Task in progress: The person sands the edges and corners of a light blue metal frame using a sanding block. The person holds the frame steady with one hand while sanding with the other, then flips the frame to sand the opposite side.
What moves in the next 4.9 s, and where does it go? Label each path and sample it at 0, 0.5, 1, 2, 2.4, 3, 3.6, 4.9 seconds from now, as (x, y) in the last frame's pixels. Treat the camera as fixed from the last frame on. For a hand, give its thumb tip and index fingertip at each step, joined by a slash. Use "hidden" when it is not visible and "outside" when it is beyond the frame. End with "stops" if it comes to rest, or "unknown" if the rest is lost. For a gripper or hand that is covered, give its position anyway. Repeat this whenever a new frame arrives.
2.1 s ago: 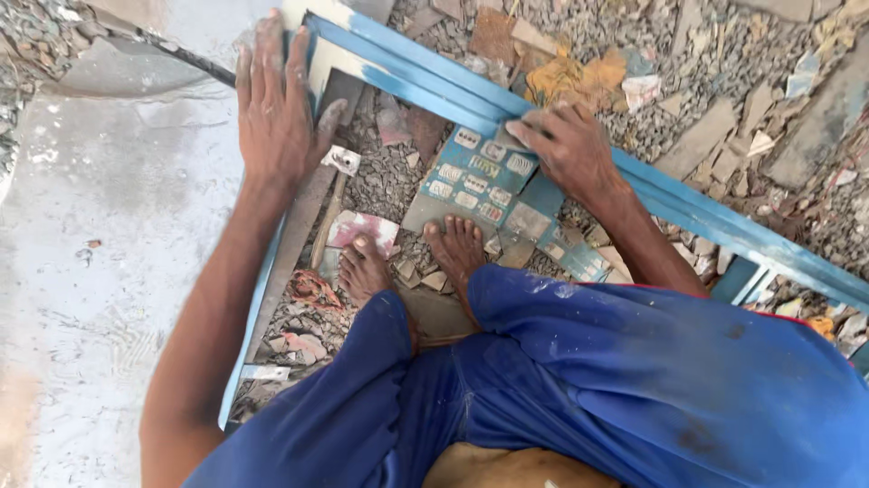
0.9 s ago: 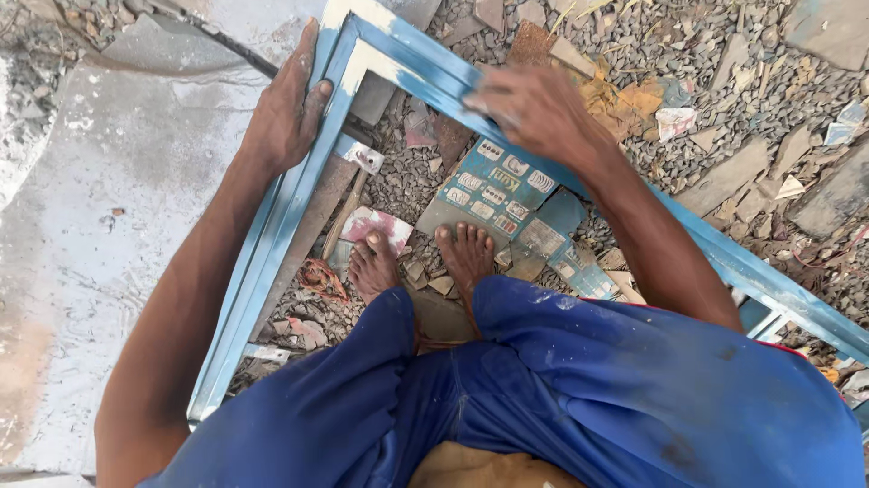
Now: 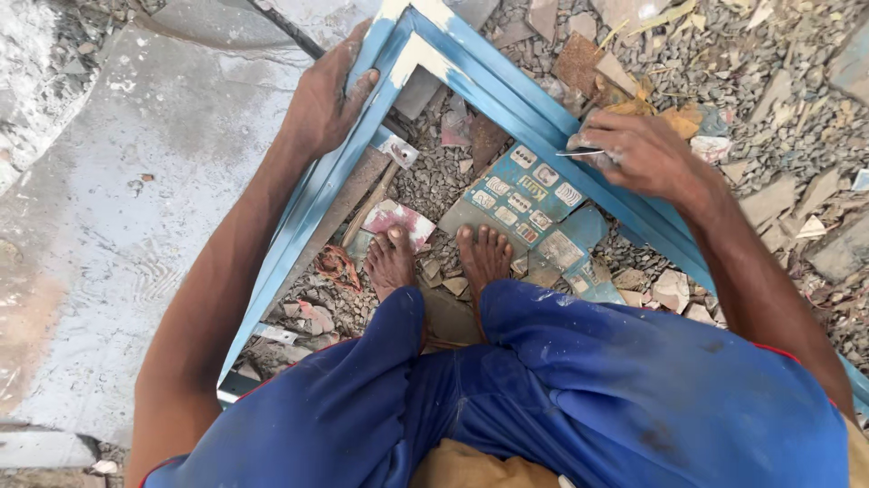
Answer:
light blue metal frame: (502, 98) (499, 93) (533, 135) (546, 145) (498, 92) (518, 115) (524, 123) (513, 101)
flat grey sanding block: (584, 152) (560, 129) (451, 42) (446, 46) (537, 130) (457, 64) (495, 81) (418, 38)
right hand: (579, 143)/(565, 146) (554, 131)/(544, 123) (471, 76)/(461, 70) (457, 80)/(453, 70) (536, 125)/(530, 121) (467, 69)/(468, 63) (488, 81)/(483, 76) (458, 34)/(457, 41)

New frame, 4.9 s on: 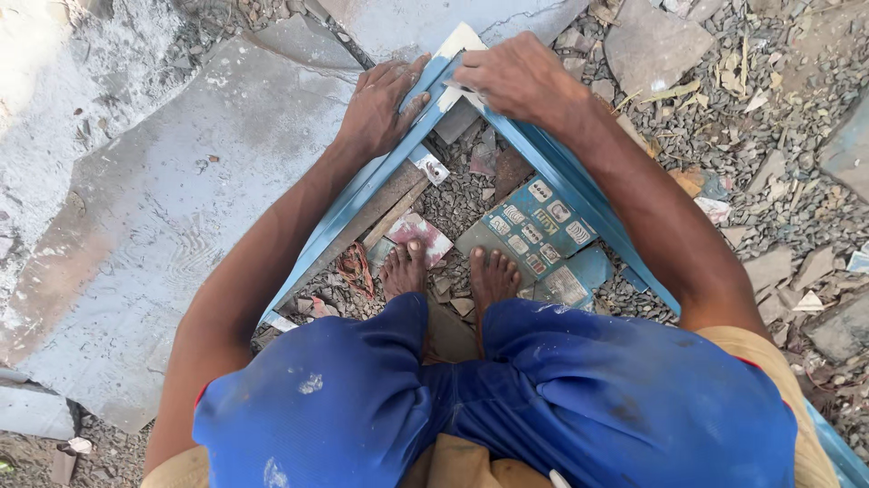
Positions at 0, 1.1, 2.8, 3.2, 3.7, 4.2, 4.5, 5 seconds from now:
light blue metal frame: (536, 146) (565, 143) (559, 142) (546, 130) (544, 135) (556, 136) (553, 132) (568, 142)
flat grey sanding block: (462, 84) (501, 123) (422, 142) (466, 119) (434, 135) (463, 107) (434, 152) (546, 141)
left hand: (423, 99)/(422, 55) (426, 101)/(424, 60) (400, 79)/(401, 50) (395, 77)/(397, 38) (392, 68)/(397, 35) (393, 66)/(394, 34) (397, 71)/(396, 33) (497, 192)/(488, 122)
right hand: (496, 85)/(494, 91) (491, 123)/(499, 124) (425, 127)/(437, 116) (441, 126)/(453, 94) (434, 134)/(441, 109) (457, 107)/(467, 83) (423, 148)/(428, 138) (559, 135)/(538, 135)

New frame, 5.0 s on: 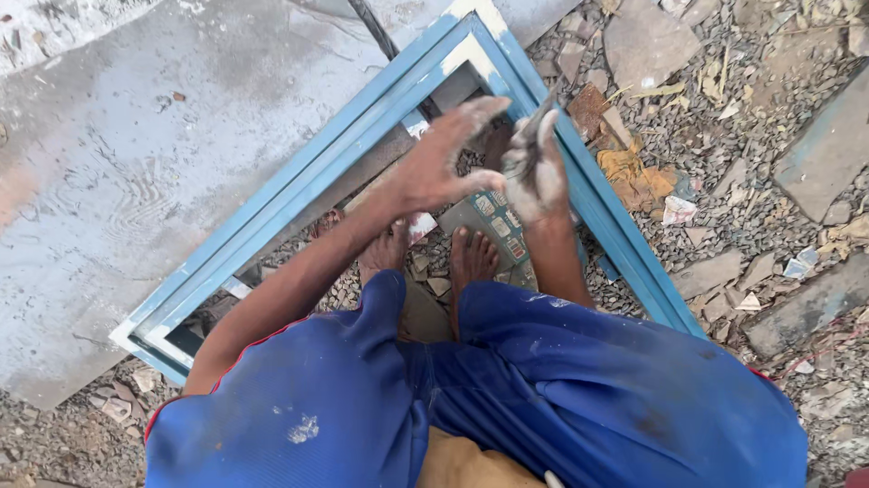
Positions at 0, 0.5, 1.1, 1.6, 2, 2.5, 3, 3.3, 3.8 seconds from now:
light blue metal frame: (559, 133) (559, 133) (541, 129) (534, 112) (536, 114) (536, 116) (523, 117) stops
flat grey sanding block: (538, 125) (394, 168) (377, 155) (402, 117) (418, 89) (381, 90) (371, 99) (433, 61) (400, 106)
left hand: (490, 168)/(486, 96) (377, 189)/(389, 166) (382, 138)/(400, 122) (388, 125)/(405, 104) (402, 108)/(416, 94) (392, 104)/(396, 88) (407, 92)/(409, 76) (424, 81)/(437, 65) (404, 108)/(423, 97)
right hand: (551, 120)/(530, 118) (463, 181)/(455, 180) (540, 178)/(590, 130) (542, 180)/(587, 134) (539, 181)/(588, 146) (538, 181)/(584, 139) stops

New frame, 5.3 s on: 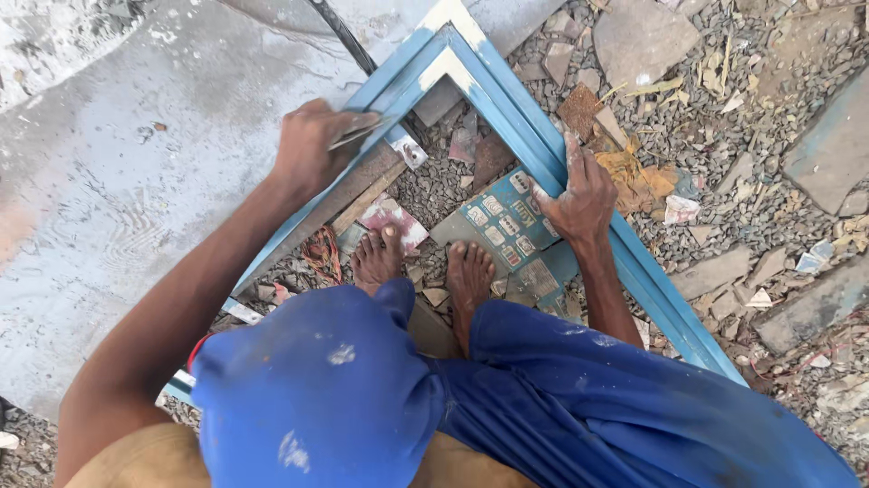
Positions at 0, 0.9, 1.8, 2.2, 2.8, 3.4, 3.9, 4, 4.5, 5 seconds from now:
light blue metal frame: (519, 117) (516, 129) (525, 134) (525, 128) (534, 133) (516, 109) (505, 109) (498, 113) (558, 148) (558, 162)
flat grey sanding block: (353, 134) (330, 142) (414, 55) (426, 45) (457, 106) (558, 109) (538, 113) (521, 92) (475, 34) (493, 87)
left hand: (369, 125)/(376, 109) (337, 149)/(315, 146) (427, 45)/(420, 35) (429, 42)/(413, 42) (467, 109)/(474, 97) (474, 66)/(463, 46) (444, 41)/(441, 2) (441, 39)/(441, 3) (438, 38)/(447, 1) (430, 36)/(434, 12)
right hand: (529, 181)/(571, 132) (685, 221)/(568, 194) (537, 191)/(579, 148) (537, 191)/(583, 149) (526, 200)/(558, 154) (549, 113)/(545, 125) (522, 114)/(544, 114) (501, 89)/(515, 92) (481, 70)/(492, 75) (478, 72)/(484, 75)

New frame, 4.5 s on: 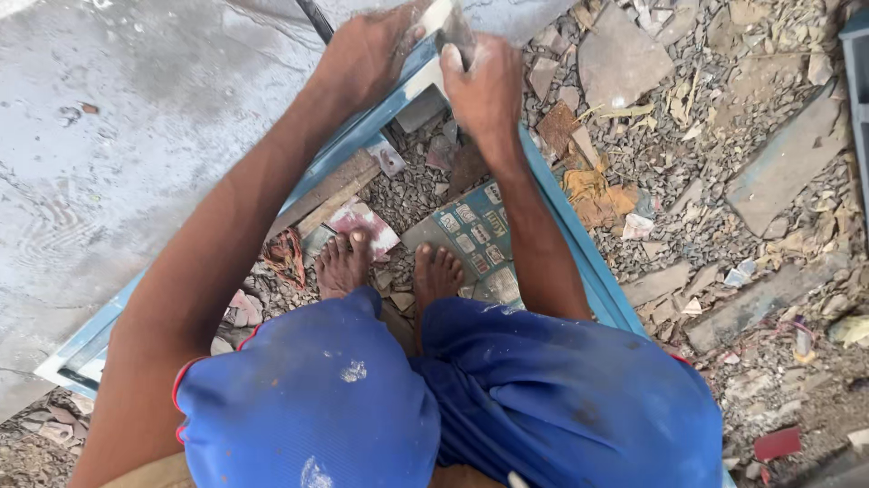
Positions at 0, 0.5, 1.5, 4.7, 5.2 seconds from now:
light blue metal frame: (532, 160) (531, 174) (530, 177) (507, 148) (499, 144)
flat grey sanding block: (459, 35) (473, 92) (486, 82) (541, 129) (537, 102)
left hand: (421, 36)/outside (412, 33)/(418, 6) (402, 20)/outside (424, 56)/(402, 17) (415, 64)/(401, 33)
right hand: (463, 74)/(473, 79) (459, 75)/(464, 78) (471, 85)/(477, 84) (548, 145)/(540, 126) (532, 111)/(520, 96)

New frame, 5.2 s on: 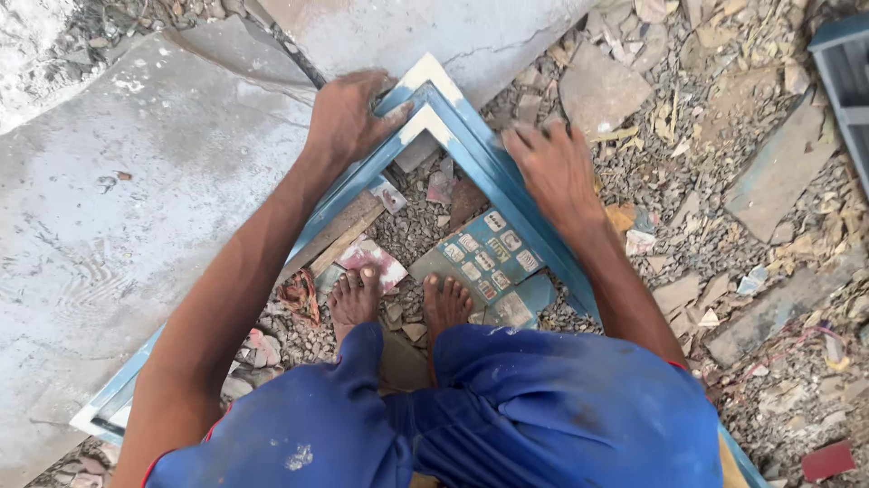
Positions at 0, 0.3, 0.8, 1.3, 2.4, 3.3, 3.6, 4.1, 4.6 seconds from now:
flat grey sanding block: (527, 133) (460, 49) (491, 89) (482, 97) (448, 37) (477, 91) (464, 69) (425, 35) (535, 158)
left hand: (410, 110)/(395, 84) (406, 111)/(392, 83) (404, 118)/(383, 90) (404, 118)/(387, 90) (408, 105)/(392, 82) (409, 103)/(388, 85) (407, 105)/(387, 88) (406, 104)/(387, 81) (428, 86)/(409, 22)
right hand: (523, 141)/(511, 129) (457, 67)/(444, 53) (483, 112)/(468, 86) (492, 70)/(468, 86) (464, 57)/(453, 48) (486, 77)/(452, 59) (452, 59)/(432, 34) (457, 49)/(444, 36) (547, 144)/(534, 155)

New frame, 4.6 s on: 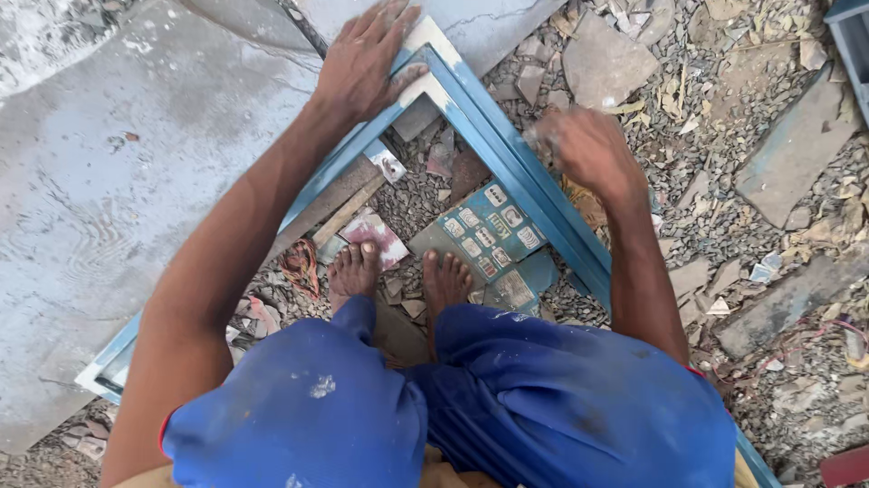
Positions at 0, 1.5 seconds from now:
flat grey sanding block: (540, 138) outside
left hand: (431, 59)/outside (275, 230)/(257, 216)
right hand: (553, 123)/(540, 136) outside

